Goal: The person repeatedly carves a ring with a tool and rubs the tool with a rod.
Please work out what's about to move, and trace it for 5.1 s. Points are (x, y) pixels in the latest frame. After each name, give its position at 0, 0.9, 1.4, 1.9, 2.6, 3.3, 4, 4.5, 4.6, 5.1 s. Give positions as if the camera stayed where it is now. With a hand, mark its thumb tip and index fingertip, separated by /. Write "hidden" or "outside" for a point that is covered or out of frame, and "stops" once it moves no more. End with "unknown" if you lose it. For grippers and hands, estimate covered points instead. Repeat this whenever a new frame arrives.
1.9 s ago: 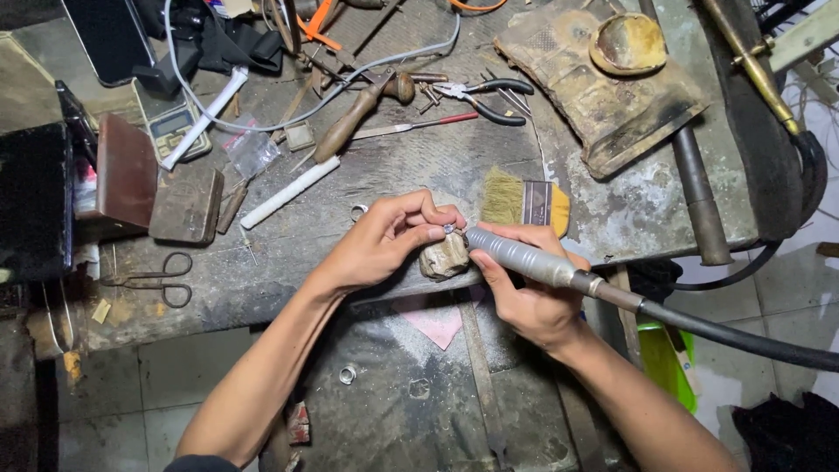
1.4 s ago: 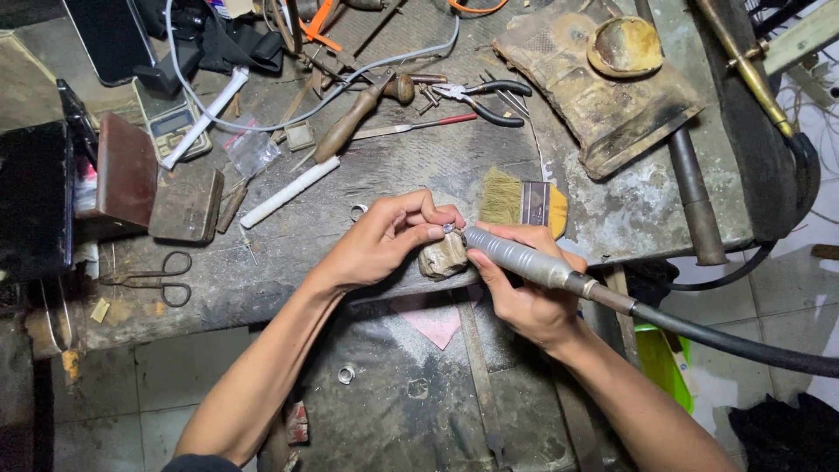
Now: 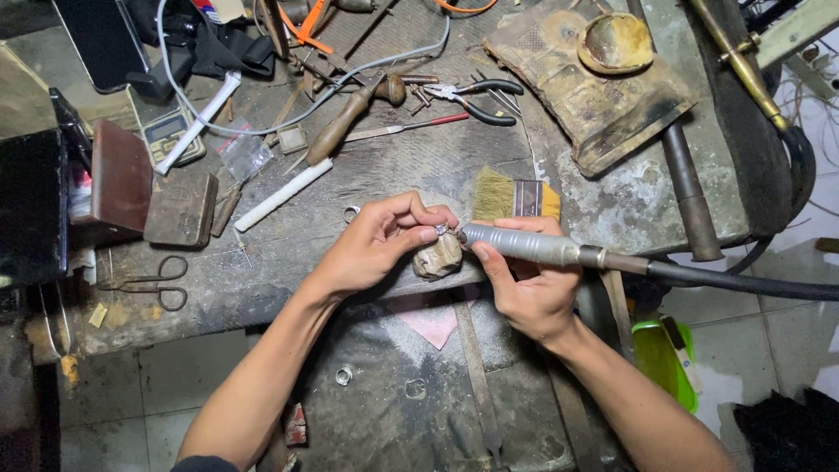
silver rotary tool handpiece: (524, 245) (510, 255) (506, 258) (512, 251) (513, 246) (517, 251) (541, 251) (543, 249) stops
silver ring: (442, 228) (437, 231) (437, 230) (438, 232) (438, 232) (443, 231) (439, 225) (436, 223) (436, 222) (420, 215)
left hand: (436, 234)/(437, 231) (434, 236)/(430, 236) (435, 235)/(431, 233) (434, 234)/(428, 234) (434, 235)/(428, 234) (439, 238)/(433, 237) (432, 233)/(438, 202) (433, 232)/(433, 196) (431, 233)/(433, 194) (416, 224)/(422, 198)
right hand: (484, 242)/(508, 229) (457, 247)/(478, 236) (449, 250)/(470, 238) (456, 248)/(477, 234) (458, 246)/(478, 232) (458, 244)/(475, 231) (490, 241)/(511, 221) stops

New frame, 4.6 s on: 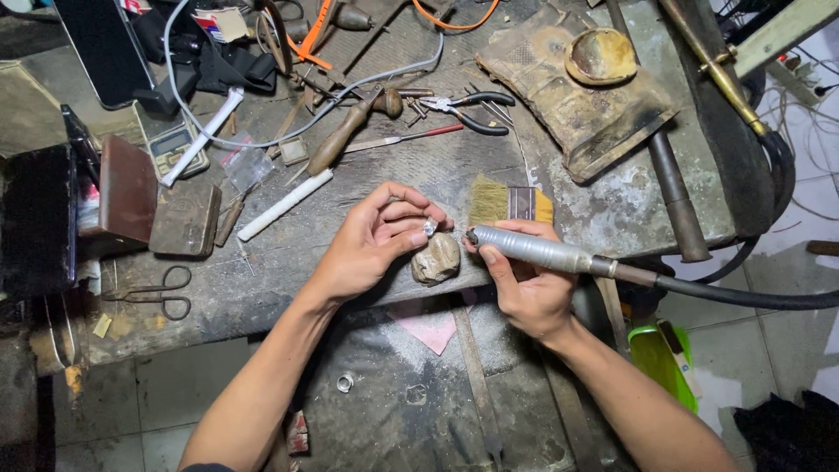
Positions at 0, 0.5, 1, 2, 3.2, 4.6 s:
silver rotary tool handpiece: (535, 250) (540, 251) (539, 258) (559, 255) (553, 251) (529, 245)
silver ring: (430, 227) (413, 221) (408, 222) (396, 224) stops
left hand: (426, 238)/(426, 200) (410, 229)/(416, 203) (447, 256)/(447, 240) (445, 337)/(447, 307) (452, 334)/(467, 321) (294, 213)/(292, 199)
right hand: (489, 243)/(508, 220) (487, 245)/(504, 222) (491, 259)/(506, 233) (497, 262)/(506, 244) (510, 252)/(512, 239) (490, 252)/(490, 236)

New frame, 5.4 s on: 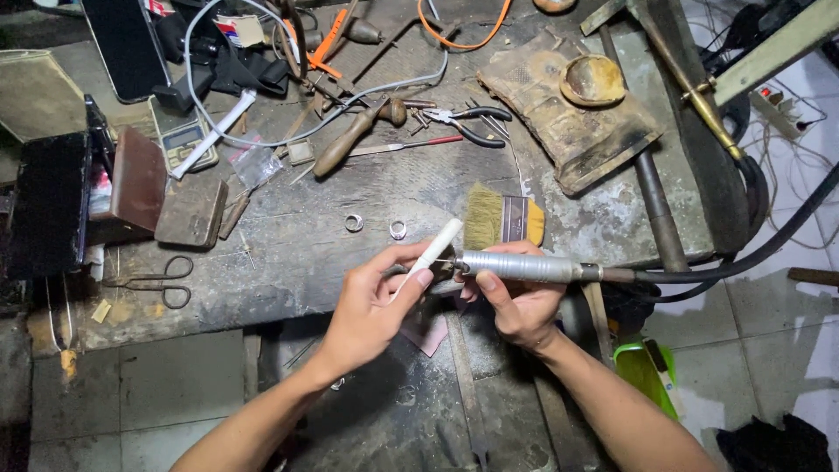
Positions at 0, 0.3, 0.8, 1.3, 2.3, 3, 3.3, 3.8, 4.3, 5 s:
silver rotary tool handpiece: (520, 266) (520, 268) (525, 263) (545, 241) (521, 239) (515, 239) (511, 241) (511, 241) (511, 243) (505, 247)
silver ring: (397, 229) (397, 229) (397, 229) (411, 228) (439, 225) stops
white rod: (427, 260) (429, 260) (339, 214) (305, 211) stops
left hand: (427, 273)/(435, 242) (420, 279)/(432, 254) (341, 220)/(341, 200) (392, 242)/(412, 229) (435, 228)/(438, 223) (431, 229)/(435, 225) (431, 229)/(433, 225) (430, 229)/(432, 225) (431, 230)/(433, 228) (433, 235)/(427, 236)
right hand: (480, 271)/(485, 253) (479, 272)/(484, 254) (486, 265)/(491, 247) (506, 238)/(542, 209) (490, 239)/(506, 219) (472, 237)/(496, 222) (468, 237)/(492, 225) (474, 236)/(496, 223) (467, 238)/(492, 225) (456, 242)/(475, 228)

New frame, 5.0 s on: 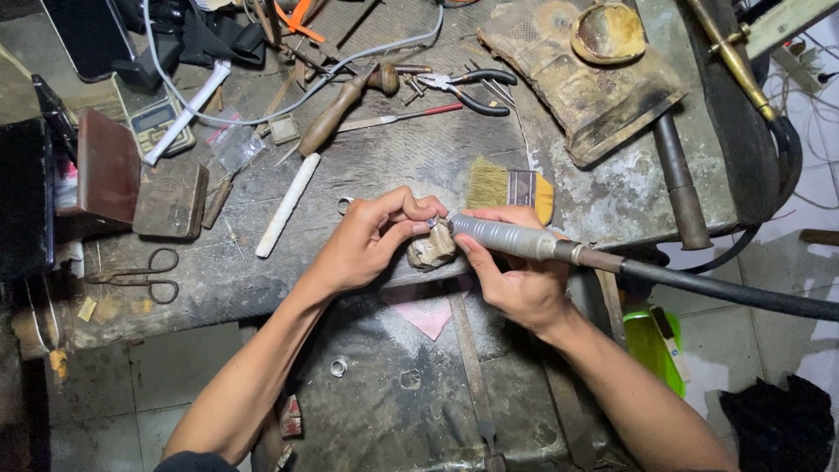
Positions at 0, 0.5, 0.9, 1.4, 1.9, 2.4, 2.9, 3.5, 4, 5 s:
silver rotary tool handpiece: (511, 239) (510, 237) (515, 235) (516, 240) (516, 241) (513, 239) (510, 236) (533, 253) (544, 261) (531, 245)
left hand: (431, 227)/(424, 227) (431, 227)/(424, 229) (431, 226)/(424, 231) (432, 229)/(426, 231) (431, 229)/(425, 231) (431, 229)/(425, 233) (429, 228)/(423, 230) (433, 233)/(425, 235) (423, 229)/(428, 205) (423, 228)/(421, 197)
right hand: (456, 234)/(477, 218) (457, 233)/(477, 218) (461, 232)/(482, 215) (463, 239)/(485, 220) (454, 239)/(474, 219) (449, 236)/(468, 218) (455, 238)/(466, 221) (472, 248)/(488, 225) (480, 257)/(497, 230) (483, 246)/(496, 221)

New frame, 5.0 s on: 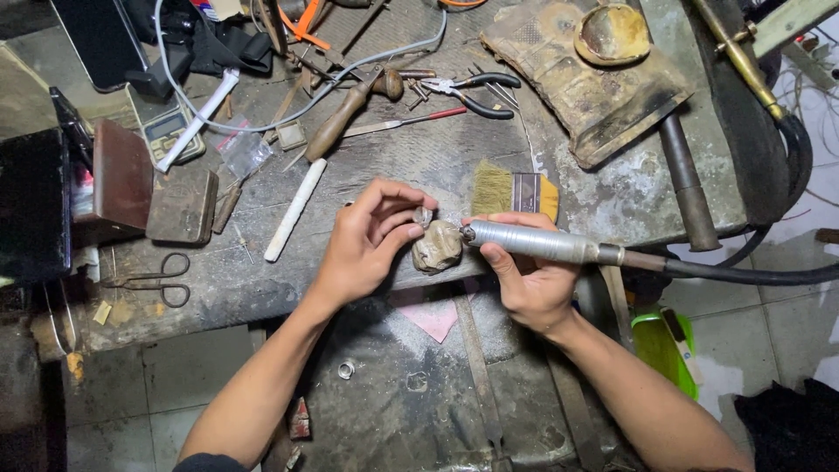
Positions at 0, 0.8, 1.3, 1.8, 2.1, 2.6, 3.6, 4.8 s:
silver rotary tool handpiece: (530, 243) (522, 254) (527, 251) (546, 237) (546, 235) (531, 240) (535, 240) (533, 223)
silver ring: (423, 216) hidden hidden hidden hidden (392, 224) (392, 224) (432, 221)
white rod: (296, 210) (296, 210) (296, 210) (296, 210) (296, 210) (366, 197) (381, 204) (299, 202)
left hand: (424, 227)/(421, 197) (457, 259)/(458, 232) (444, 252)/(443, 257) (452, 289)/(436, 271) (394, 214)/(387, 215) (364, 208)/(369, 187) (378, 207)/(384, 176) (430, 225)/(436, 206)
right hand: (482, 243)/(495, 219) (476, 264)/(490, 234) (482, 270)/(483, 237) (509, 252)/(503, 223) (509, 251)/(505, 222) (488, 254)/(486, 224) (490, 247)/(495, 219) (501, 223)/(512, 208)

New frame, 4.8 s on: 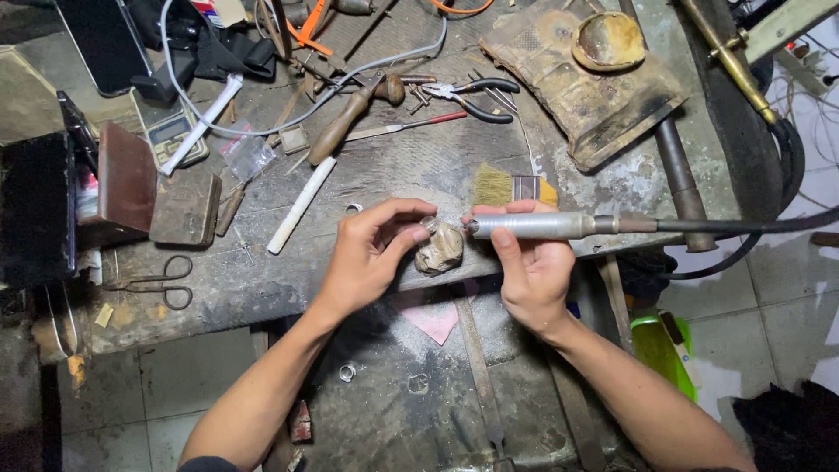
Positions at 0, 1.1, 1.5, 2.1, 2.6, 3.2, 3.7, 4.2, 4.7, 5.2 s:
silver rotary tool handpiece: (530, 226) (518, 238) (516, 237) (514, 239) (505, 235) (525, 243) (516, 244) (515, 240) (516, 241) (510, 238)
left hand: (428, 229)/(434, 209) (433, 232)/(435, 223) (432, 232)/(434, 226) (429, 234)/(432, 229) (431, 235)/(433, 234) (432, 235)/(435, 227) (429, 234)/(432, 226) (430, 236)/(431, 229) (432, 236)/(431, 231) (429, 235)/(425, 235)
right hand: (498, 226)/(509, 212) (470, 237)/(491, 220) (473, 235)/(494, 218) (462, 237)/(488, 219) (453, 235)/(472, 216) (478, 239)/(498, 224) (464, 237)/(488, 222) (466, 237)/(489, 220) (468, 237)/(488, 222) (459, 236)/(481, 218)

